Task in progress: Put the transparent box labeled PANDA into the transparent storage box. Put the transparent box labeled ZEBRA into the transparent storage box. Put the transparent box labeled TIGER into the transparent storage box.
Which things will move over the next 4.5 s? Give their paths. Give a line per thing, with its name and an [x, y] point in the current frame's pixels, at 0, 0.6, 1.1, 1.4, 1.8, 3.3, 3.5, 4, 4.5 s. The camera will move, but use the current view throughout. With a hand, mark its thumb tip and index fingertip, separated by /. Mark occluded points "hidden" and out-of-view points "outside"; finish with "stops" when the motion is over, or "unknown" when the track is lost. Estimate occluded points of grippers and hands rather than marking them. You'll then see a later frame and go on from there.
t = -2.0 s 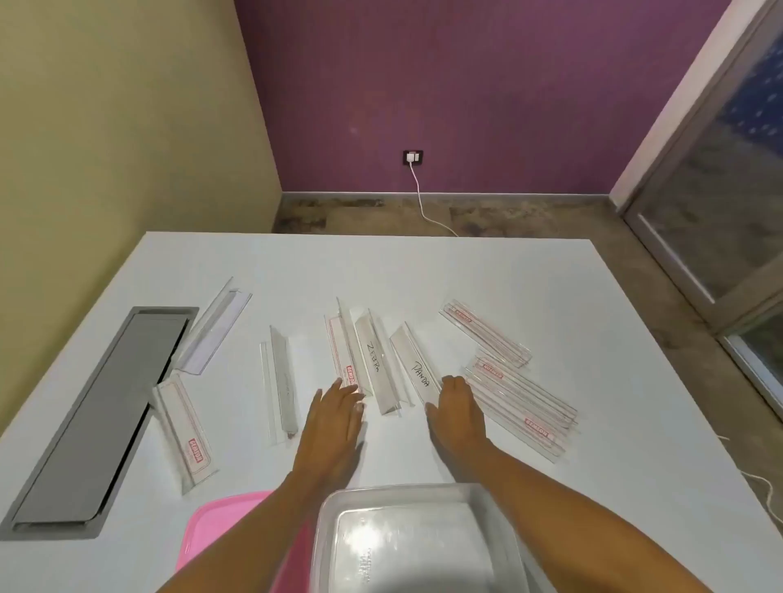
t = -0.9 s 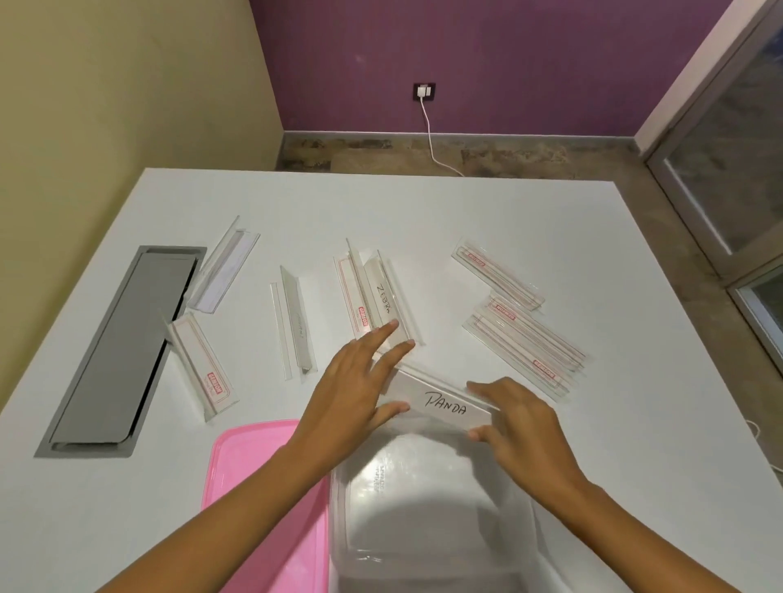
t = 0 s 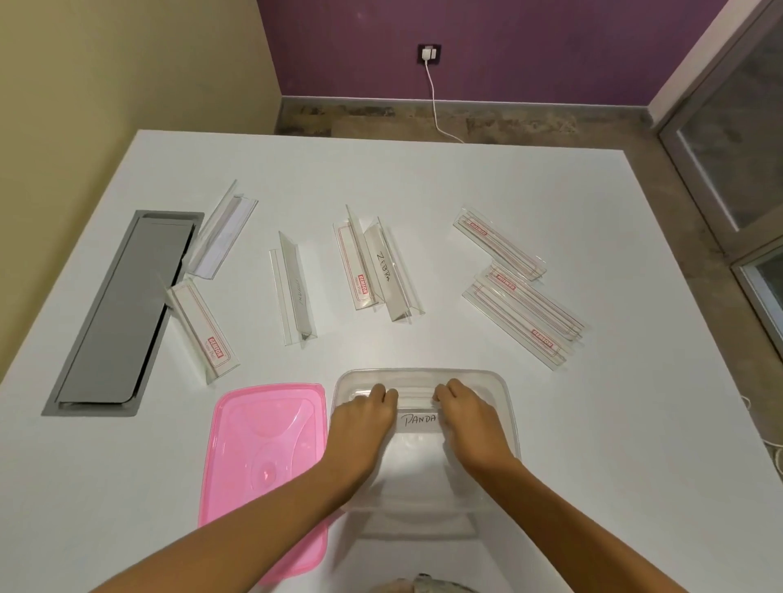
clear name holder labeled ZEBRA: [390, 269] [390, 269] [390, 267] [414, 268] [418, 258] [413, 409] [412, 408] stops
clear name holder labeled TIGER: [357, 260] [357, 260] [357, 260] [357, 260] [357, 260] [357, 260] [357, 260] [354, 259] [377, 271]
left hand: [353, 471]/[375, 446] [368, 405]/[383, 388] [364, 406]/[379, 388] [381, 397]/[387, 388] [379, 340]/[363, 300] [350, 453]/[364, 439] [351, 437]/[363, 424] [364, 399]/[370, 399] [370, 367]/[376, 370]
right hand: [454, 418]/[438, 401] [412, 304]/[418, 288] [409, 294]/[418, 293] [434, 299]/[446, 299] [449, 308]/[452, 286] [451, 392]/[443, 382] [420, 334]/[420, 329] [367, 290]/[382, 289] [401, 305]/[391, 306]

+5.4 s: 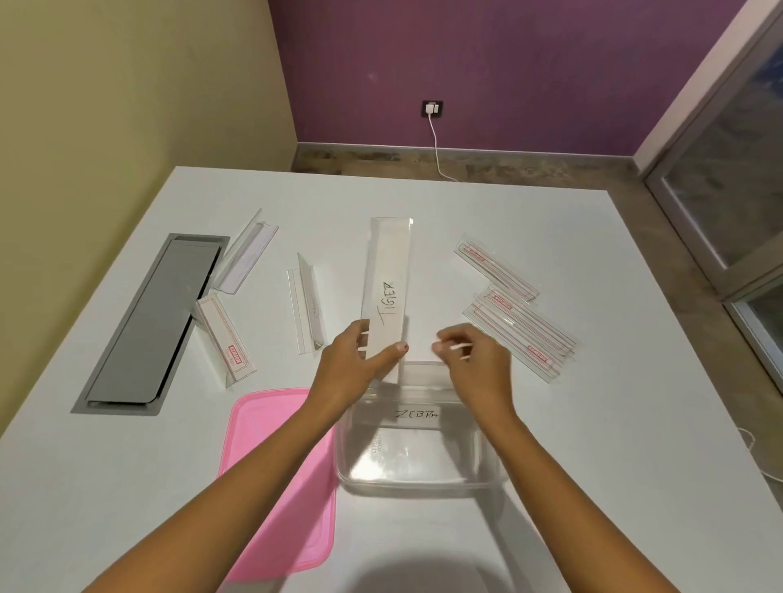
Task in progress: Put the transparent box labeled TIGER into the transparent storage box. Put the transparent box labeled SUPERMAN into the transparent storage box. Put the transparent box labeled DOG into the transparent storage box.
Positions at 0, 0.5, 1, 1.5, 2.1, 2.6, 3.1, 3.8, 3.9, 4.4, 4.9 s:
clear name holder labeled TIGER: [388, 300] [419, 397] [416, 416] [425, 417] [427, 413] [427, 415] hidden hidden hidden hidden hidden
clear name holder labeled SUPERMAN: [513, 341] [513, 341] [513, 341] [513, 341] [501, 335] [480, 327] [414, 406] [408, 413] [408, 413] [419, 412] [422, 413]
left hand: [405, 344]/[378, 323] [379, 412]/[396, 369] [369, 418]/[382, 391] [368, 406]/[386, 384] [383, 407]/[397, 382] [399, 369]/[394, 317] [373, 407]/[379, 375] [371, 395]/[372, 384] [372, 397]/[372, 384] [377, 406]/[386, 388] [377, 409]/[388, 394]
right hand: [435, 346]/[438, 336] [464, 407]/[448, 366] [462, 419]/[444, 400] [507, 355]/[505, 340] [533, 350]/[534, 351] [483, 369]/[504, 326] [438, 414]/[430, 377] [435, 410]/[423, 384] [430, 406]/[424, 382] [528, 326]/[533, 302] [533, 328]/[537, 313]

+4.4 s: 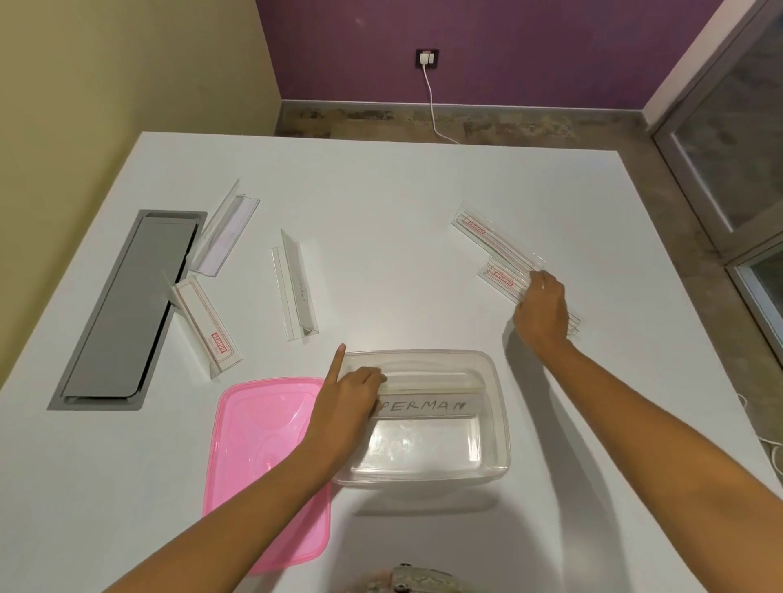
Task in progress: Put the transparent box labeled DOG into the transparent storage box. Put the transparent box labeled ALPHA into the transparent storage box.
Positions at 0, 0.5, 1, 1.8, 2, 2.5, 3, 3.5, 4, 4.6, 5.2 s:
clear name holder labeled DOG: [526, 295] [523, 297] [488, 312] [403, 400] [403, 402] [413, 402] [416, 405] [420, 402] [411, 402] stops
clear name holder labeled ALPHA: [498, 242] [498, 242] [498, 242] [498, 242] [498, 242] [498, 242] [494, 240] [504, 239] [452, 338] [412, 454] [412, 451]
left hand: [371, 398]/[381, 378] [371, 402]/[383, 385] [392, 369]/[392, 355] [366, 420]/[371, 388] [359, 407]/[370, 388] [374, 402]/[389, 375] [384, 409]/[391, 380] [403, 399]/[406, 374] [391, 378]/[386, 326] [371, 478]/[378, 451] [374, 438]/[388, 426]
right hand: [531, 307]/[537, 280] [536, 308]/[541, 292] [480, 321]/[479, 316] [427, 407]/[409, 372] [431, 401]/[411, 369] [444, 341]/[442, 329] [523, 269]/[535, 238] [518, 255]/[532, 249] [483, 360]/[480, 327] [443, 470]/[444, 432] [452, 442]/[442, 425]

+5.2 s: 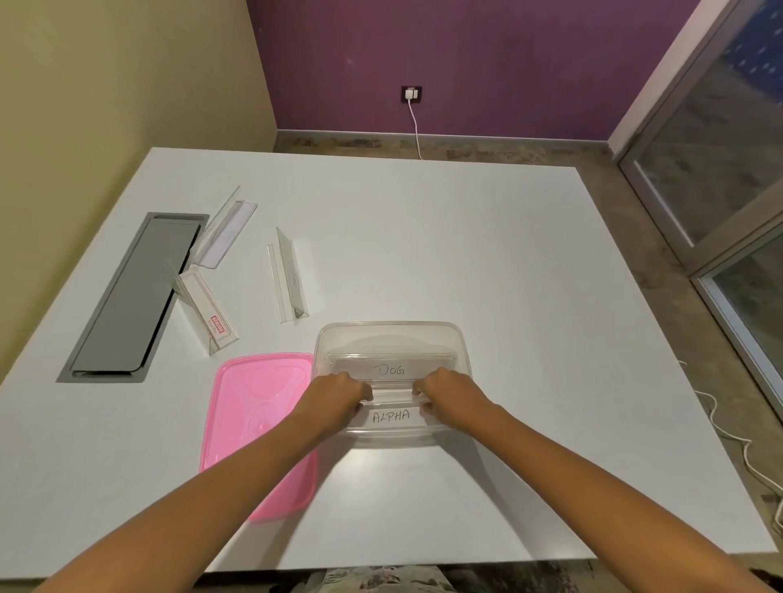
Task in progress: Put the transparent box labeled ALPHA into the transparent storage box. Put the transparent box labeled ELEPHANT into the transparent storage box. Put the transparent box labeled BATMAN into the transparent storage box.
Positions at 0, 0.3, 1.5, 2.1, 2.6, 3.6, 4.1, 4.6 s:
clear name holder labeled ELEPHANT: [288, 276] [288, 276] [296, 257] [355, 267] [392, 393] [390, 413] stops
left hand: [357, 398]/[370, 390] [356, 378]/[362, 371] [301, 293]/[303, 300] [323, 284]/[279, 245] [343, 395]/[360, 371] [345, 400]/[356, 389] [226, 329]/[193, 339] [195, 341]/[198, 349]
right hand: [427, 402]/[419, 390] [415, 373]/[405, 371] [315, 274]/[328, 262] [371, 312]/[371, 275] [427, 405]/[406, 363] [417, 402]/[401, 387] [379, 364]/[368, 364] [377, 361]/[366, 363]

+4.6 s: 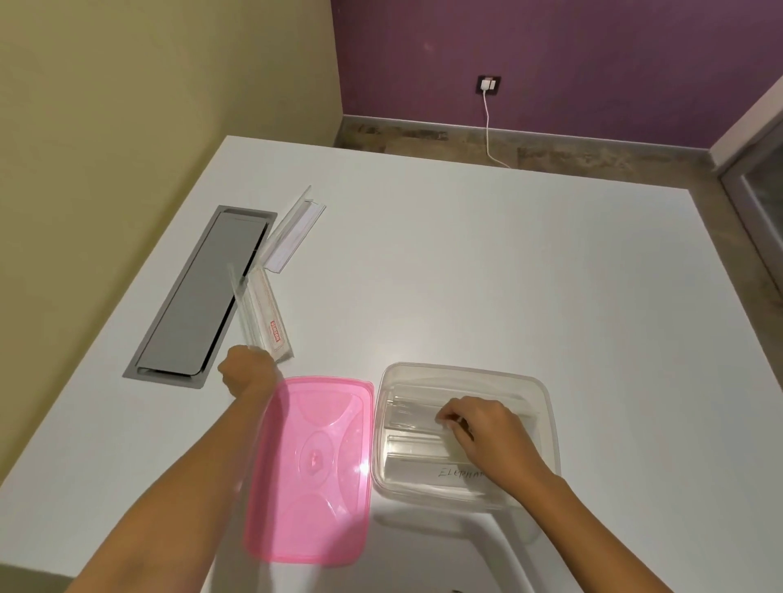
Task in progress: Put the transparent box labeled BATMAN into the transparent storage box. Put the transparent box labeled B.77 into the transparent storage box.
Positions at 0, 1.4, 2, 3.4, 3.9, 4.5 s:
clear name holder labeled BATMAN: [261, 317] [443, 420] [448, 467] hidden hidden [445, 474]
clear name holder labeled B.77: [294, 232] [294, 232] [294, 232] [295, 228] [298, 231] [370, 250]
left hand: [256, 356]/[258, 363] [409, 412]/[393, 349] [409, 456]/[431, 433] [261, 247]/[252, 253] [255, 252]/[258, 252] [345, 320]/[357, 317]
right hand: [450, 415]/[437, 414] [488, 461]/[476, 418] [489, 489]/[470, 448] [445, 400]/[439, 405] [442, 401]/[437, 402] [450, 380]/[443, 375]

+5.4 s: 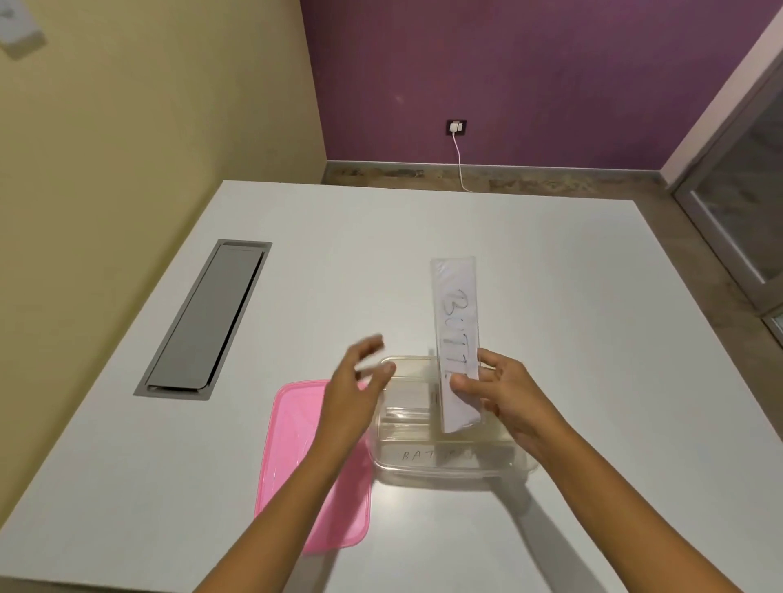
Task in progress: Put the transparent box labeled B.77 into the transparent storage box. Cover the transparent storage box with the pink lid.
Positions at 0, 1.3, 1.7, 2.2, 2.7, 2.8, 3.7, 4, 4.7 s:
clear name holder labeled B.77: [456, 342] [441, 452] [437, 455] [437, 455] [437, 455] [437, 455] hidden hidden hidden
pink plastic lid: [316, 459] [316, 459] [316, 459] [312, 451] [295, 412] [299, 408] [450, 415] [450, 408] [449, 414]
left hand: [391, 366]/[385, 339] [401, 437]/[402, 434] [372, 465]/[363, 470] [354, 549]/[347, 540] [224, 421]/[234, 411] [196, 405]/[215, 393] [376, 361]/[388, 367] [381, 355]/[389, 359] [378, 361]/[385, 358]
right hand: [446, 384]/[448, 355] [478, 463]/[464, 426] [461, 450]/[455, 437] [454, 460]/[440, 454] [457, 436]/[447, 425] [456, 426]/[450, 412] [542, 407]/[540, 394] [538, 403]/[533, 391] [537, 400]/[528, 389]

